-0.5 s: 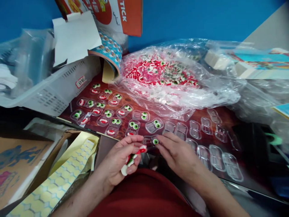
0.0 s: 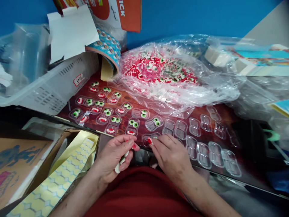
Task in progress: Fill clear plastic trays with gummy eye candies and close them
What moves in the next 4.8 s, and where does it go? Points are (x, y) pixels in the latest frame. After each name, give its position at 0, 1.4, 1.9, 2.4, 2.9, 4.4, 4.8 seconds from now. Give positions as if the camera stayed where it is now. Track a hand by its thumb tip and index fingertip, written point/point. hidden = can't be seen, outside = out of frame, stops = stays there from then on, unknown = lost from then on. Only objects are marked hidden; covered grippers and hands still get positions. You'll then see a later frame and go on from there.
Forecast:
handful of eye and mouth gummies: (124, 159) (122, 152) (119, 156) (121, 155) (125, 154) stops
red mouth gummy: (135, 146) (151, 122) stops
green eye gummy: hidden hidden (144, 122) (171, 136) hidden hidden hidden
red mouth gummy: hidden hidden hidden hidden hidden (123, 152) (134, 139)
left hand: (136, 141)/(135, 139) (127, 134)/(135, 133) (128, 135)/(132, 133) (130, 141)/(133, 133) (130, 136)/(137, 134) (126, 131)/(134, 134) (128, 130)/(134, 137)
right hand: (155, 143)/(152, 143) (147, 127)/(144, 129) (147, 122)/(145, 123) (172, 136)/(169, 136) (161, 142)/(159, 146) (131, 147)/(128, 147) (135, 144)/(131, 145)

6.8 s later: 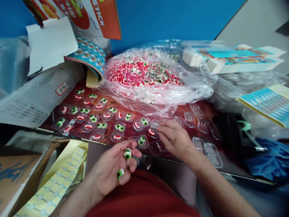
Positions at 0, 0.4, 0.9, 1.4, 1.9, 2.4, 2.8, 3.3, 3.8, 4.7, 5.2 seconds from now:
handful of eye and mouth gummies: (124, 163) (124, 163) (128, 169) (133, 161) hidden hidden hidden hidden hidden hidden hidden
green eye gummy: hidden hidden (133, 156) (161, 124) (154, 123) stops
green eye gummy: hidden hidden hidden (138, 154) (142, 151) (146, 147) (160, 124) (156, 124) stops
green eye gummy: hidden hidden hidden hidden hidden hidden (132, 164) (140, 159) (174, 124) (166, 122) (166, 122)
left hand: (128, 144)/(134, 145) (129, 143)/(134, 146) (136, 147)/(144, 140) (145, 148)/(146, 140) (146, 141)/(147, 135) (145, 139)/(150, 140) (136, 136)/(143, 136) (132, 134)/(144, 136) (145, 140)/(146, 138) (156, 95)/(156, 97) (165, 83)/(162, 81)
right hand: (157, 131)/(153, 132) (153, 132)/(152, 136) (141, 152)/(136, 157) (160, 129)/(158, 129) (149, 153)/(149, 162) (149, 144)/(143, 143) (162, 123)/(160, 126) (146, 156)/(144, 157) (174, 126)/(172, 126) (186, 91)/(183, 94) (174, 100)/(173, 103)

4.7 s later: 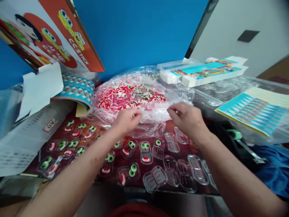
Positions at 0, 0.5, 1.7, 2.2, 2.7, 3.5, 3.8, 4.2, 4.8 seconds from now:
handful of eye and mouth gummies: hidden hidden (149, 157) (149, 187) (144, 185) (151, 192) (141, 182) (138, 190) (125, 201)
green eye gummy: hidden hidden hidden (163, 157) (167, 144) (159, 144) stops
red mouth gummy: hidden hidden hidden hidden hidden (165, 169) (159, 151) (157, 155) (157, 155)
left hand: (139, 118)/(141, 119) (151, 101)/(149, 99) (150, 142)/(157, 143) (155, 162)/(162, 168) (148, 161)/(157, 166) (160, 168)/(165, 170) (148, 162)/(156, 158) (145, 167)/(155, 168) (134, 172)/(142, 174)
right hand: (166, 112)/(165, 114) (160, 119)/(161, 121) (169, 148)/(162, 146) (164, 161)/(161, 167) (169, 148)/(168, 154) (170, 168)/(162, 168) (163, 151)/(161, 154) (155, 180)/(147, 177) (171, 162)/(169, 166)

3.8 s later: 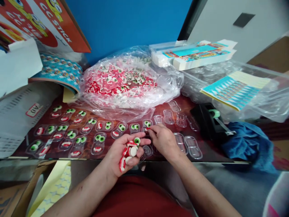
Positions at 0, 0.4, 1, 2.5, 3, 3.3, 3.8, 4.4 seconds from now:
handful of eye and mouth gummies: (129, 154) (126, 160) (115, 170) (116, 183) (119, 174) (120, 175) (117, 177) (120, 184)
red mouth gummy: hidden hidden (156, 133) (133, 151) stops
green eye gummy: hidden hidden (121, 162) (124, 168) (132, 160) (137, 156) (143, 149) (143, 149)
green eye gummy: hidden hidden hidden hidden (129, 160) (131, 160) (150, 144) (140, 149)
left hand: (136, 138)/(144, 135) (133, 142)/(142, 142) (123, 147)/(130, 148) (128, 153)/(133, 159) (126, 150)/(135, 151) (127, 150)/(139, 152) (129, 155)/(133, 155) (137, 161)/(139, 156)
right hand: (151, 130)/(150, 132) (140, 149)/(133, 148) (156, 136)/(155, 140) (125, 170)/(122, 169) (147, 145)/(147, 149) (135, 162)/(134, 164) (152, 144)/(152, 149) (143, 148)/(143, 152)

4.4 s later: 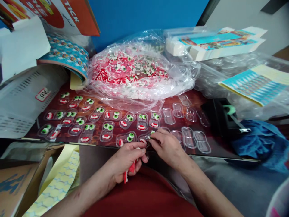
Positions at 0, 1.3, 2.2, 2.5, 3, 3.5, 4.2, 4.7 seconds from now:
handful of eye and mouth gummies: (129, 169) (130, 160) (132, 157) (135, 166) (135, 164) (136, 169) (135, 163) (135, 164)
green eye gummy: (149, 139) (153, 135) stops
green eye gummy: hidden (139, 148) (163, 132) (163, 132) (163, 132) (162, 131) (161, 134) (161, 134)
red mouth gummy: hidden hidden (139, 146) (143, 147) (167, 144) (165, 143) stops
red mouth gummy: hidden hidden hidden hidden hidden hidden (143, 148) (177, 121)
left hand: (146, 150)/(147, 146) (142, 140)/(148, 141) (138, 134)/(150, 138) (144, 138)/(153, 139) (148, 142)/(153, 143) (152, 154)/(154, 145) (145, 141)/(153, 145) (148, 143)/(154, 142)
right hand: (151, 139)/(151, 142) (157, 137)/(155, 141) (170, 135)/(166, 135) (145, 156)/(143, 156) (170, 146)/(165, 146) (164, 130)/(162, 130) (163, 136)/(162, 138) (175, 124)/(176, 127)

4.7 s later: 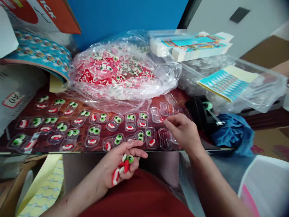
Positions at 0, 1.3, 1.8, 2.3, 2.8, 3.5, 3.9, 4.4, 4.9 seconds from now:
handful of eye and mouth gummies: (122, 168) (126, 159) (129, 163) (125, 175) (123, 166) (132, 170) (128, 160) (127, 166) (126, 162)
red mouth gummy: (163, 119) (156, 118) stops
red mouth gummy: hidden (173, 134) (163, 144) stops
green eye gummy: (131, 159) (132, 150) (135, 153) (130, 161) (152, 132) stops
green eye gummy: hidden hidden hidden hidden (129, 154) (168, 134) (163, 129) stops
green eye gummy: hidden hidden hidden hidden (125, 165) (136, 165) (132, 155) (162, 134) hidden
left hand: (135, 144)/(142, 143) (134, 134)/(141, 134) (137, 134)/(145, 137) (136, 137)/(147, 142) (129, 133)/(141, 136) (140, 135)/(150, 140) (130, 128)/(143, 130) (132, 134)/(142, 137) (132, 133)/(141, 136)
right hand: (161, 123)/(162, 126) (177, 137)/(171, 136) (168, 143)/(164, 142) (134, 160)/(131, 161) (154, 132)/(151, 129) (162, 136)/(162, 141) (155, 138)/(153, 139) (160, 137)/(159, 140) (161, 135)/(160, 136)

